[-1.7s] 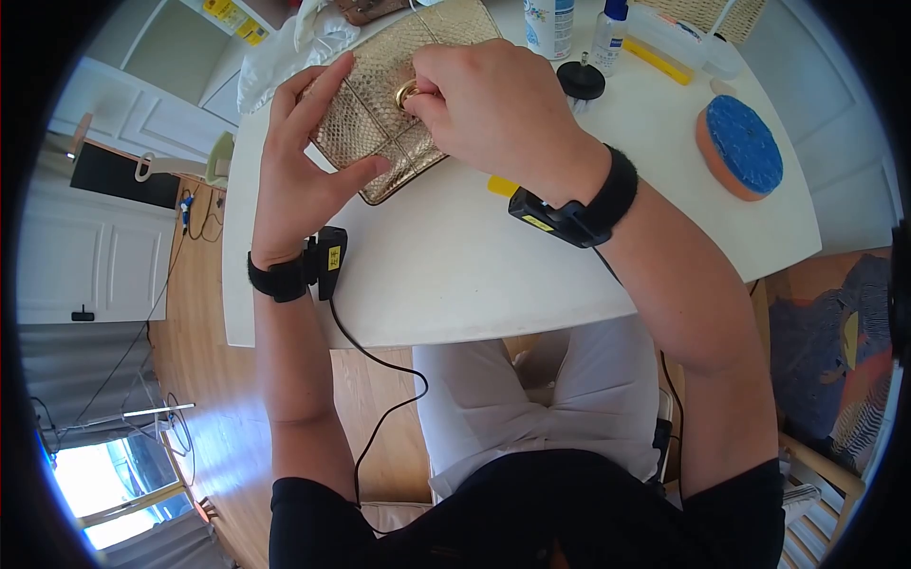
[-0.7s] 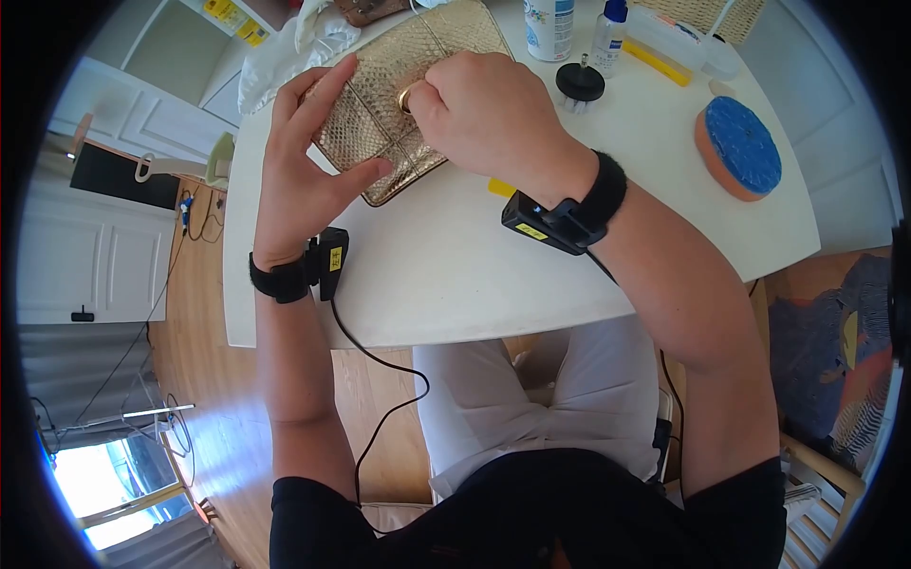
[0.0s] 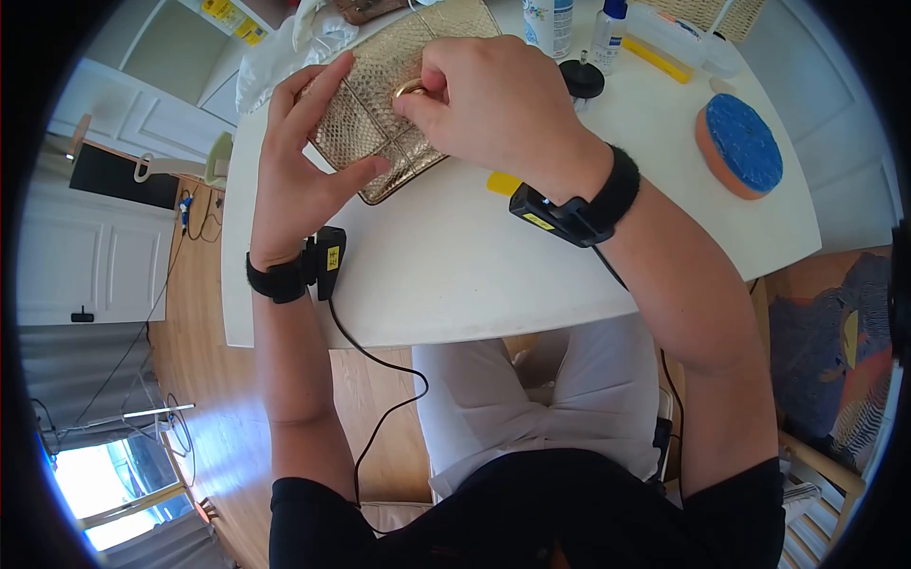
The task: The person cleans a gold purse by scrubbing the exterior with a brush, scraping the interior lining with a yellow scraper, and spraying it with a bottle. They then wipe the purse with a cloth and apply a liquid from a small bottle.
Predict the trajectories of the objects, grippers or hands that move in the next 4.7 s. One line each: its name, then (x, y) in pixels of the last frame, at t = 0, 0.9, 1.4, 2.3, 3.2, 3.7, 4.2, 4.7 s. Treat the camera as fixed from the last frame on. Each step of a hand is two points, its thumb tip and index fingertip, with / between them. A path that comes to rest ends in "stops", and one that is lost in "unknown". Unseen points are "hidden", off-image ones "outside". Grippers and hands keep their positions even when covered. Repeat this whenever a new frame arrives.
right hand: (422, 102)/(448, 97) (414, 98)/(442, 101) (412, 88)/(448, 105) (416, 87)/(446, 95) (422, 100)/(429, 86) (423, 94)/(442, 98) (424, 92)/(444, 115) (426, 94)/(451, 109)

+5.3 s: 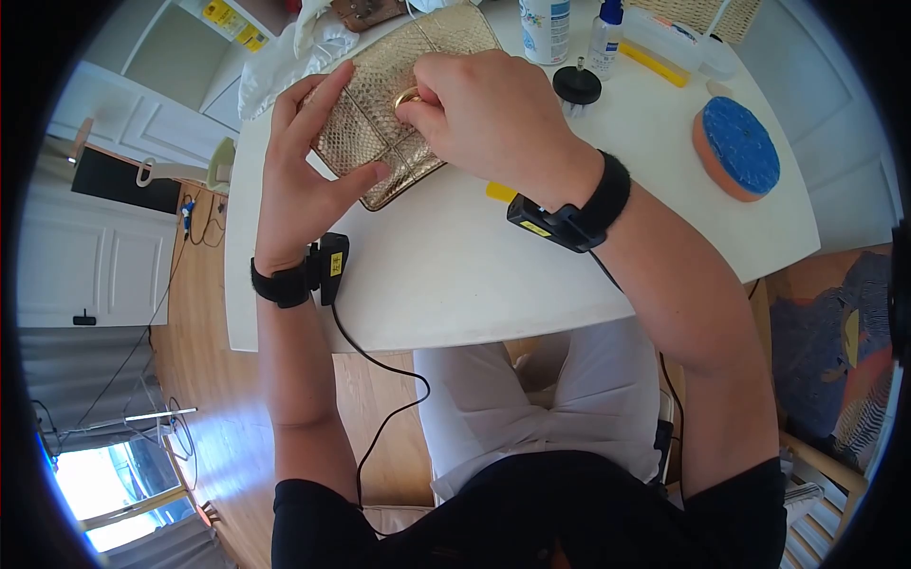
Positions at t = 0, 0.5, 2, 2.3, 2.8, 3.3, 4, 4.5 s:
right hand: (414, 111)/(439, 104) (416, 109)/(432, 104) (410, 99)/(450, 117) (409, 98)/(444, 122) (425, 109)/(440, 105) (421, 106)/(426, 104) (405, 100)/(449, 115) (411, 102)/(448, 117)

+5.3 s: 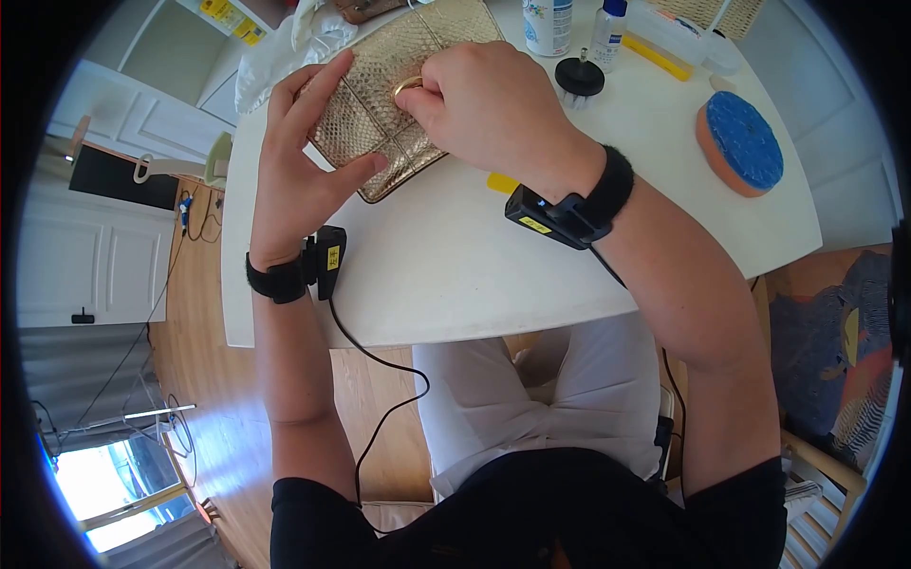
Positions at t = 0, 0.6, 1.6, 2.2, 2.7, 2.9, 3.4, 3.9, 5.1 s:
right hand: (406, 98)/(444, 107) (407, 92)/(444, 107) (411, 88)/(445, 111) (432, 101)/(439, 93) (425, 95)/(431, 93) (426, 94)/(429, 93) (415, 106)/(424, 98) (410, 99)/(444, 103) (416, 93)/(447, 106)

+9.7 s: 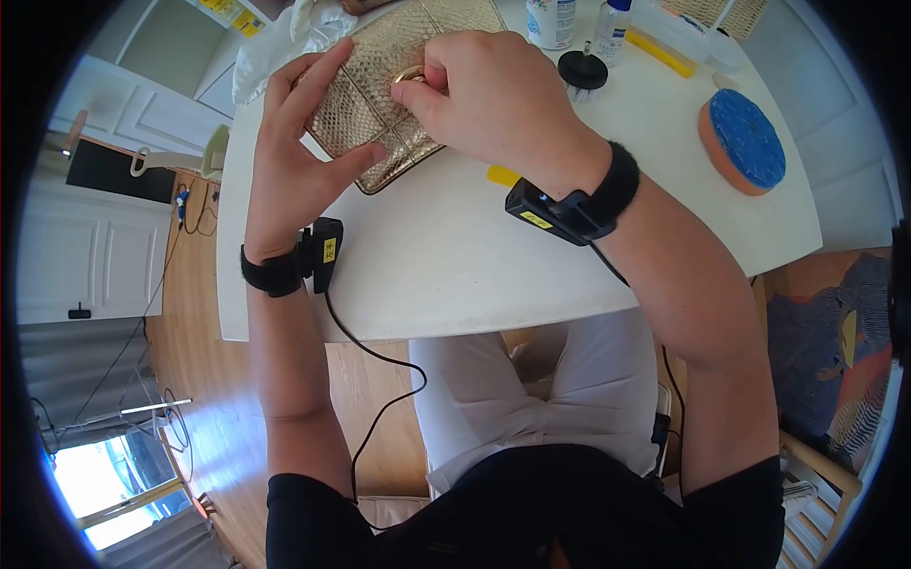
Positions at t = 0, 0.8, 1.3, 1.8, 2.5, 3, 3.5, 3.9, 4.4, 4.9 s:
right hand: (410, 95)/(447, 92) (413, 94)/(450, 101) (416, 88)/(442, 93) (415, 93)/(445, 99) (421, 87)/(435, 80) (425, 91)/(425, 81) (427, 95)/(416, 86) (428, 87)/(437, 78) (424, 83)/(445, 90) (420, 81)/(439, 99)

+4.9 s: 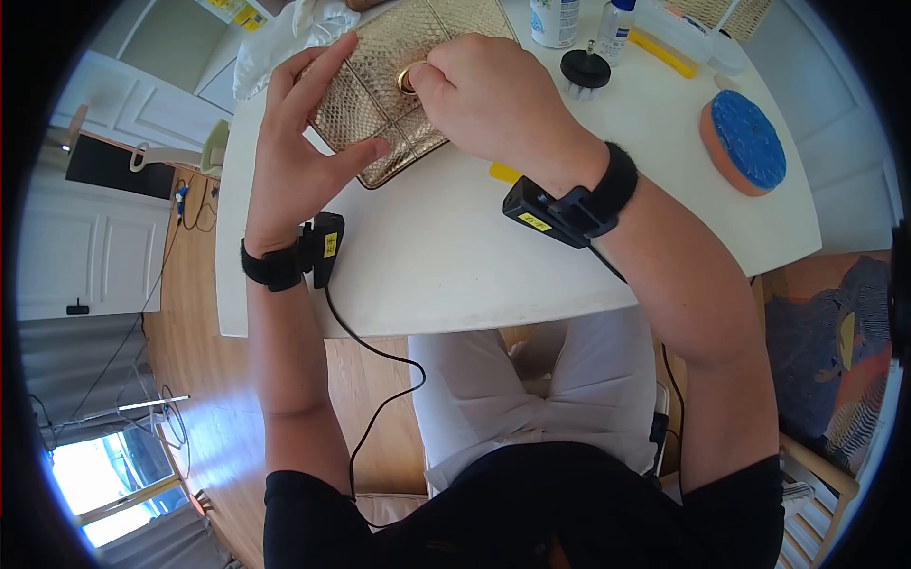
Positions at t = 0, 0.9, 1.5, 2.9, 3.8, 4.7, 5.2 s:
right hand: (425, 77)/(443, 95) (427, 85)/(452, 95) (435, 84)/(438, 80) (434, 82)/(439, 76) (433, 77)/(453, 88) (422, 104)/(464, 114) (406, 82)/(448, 96)

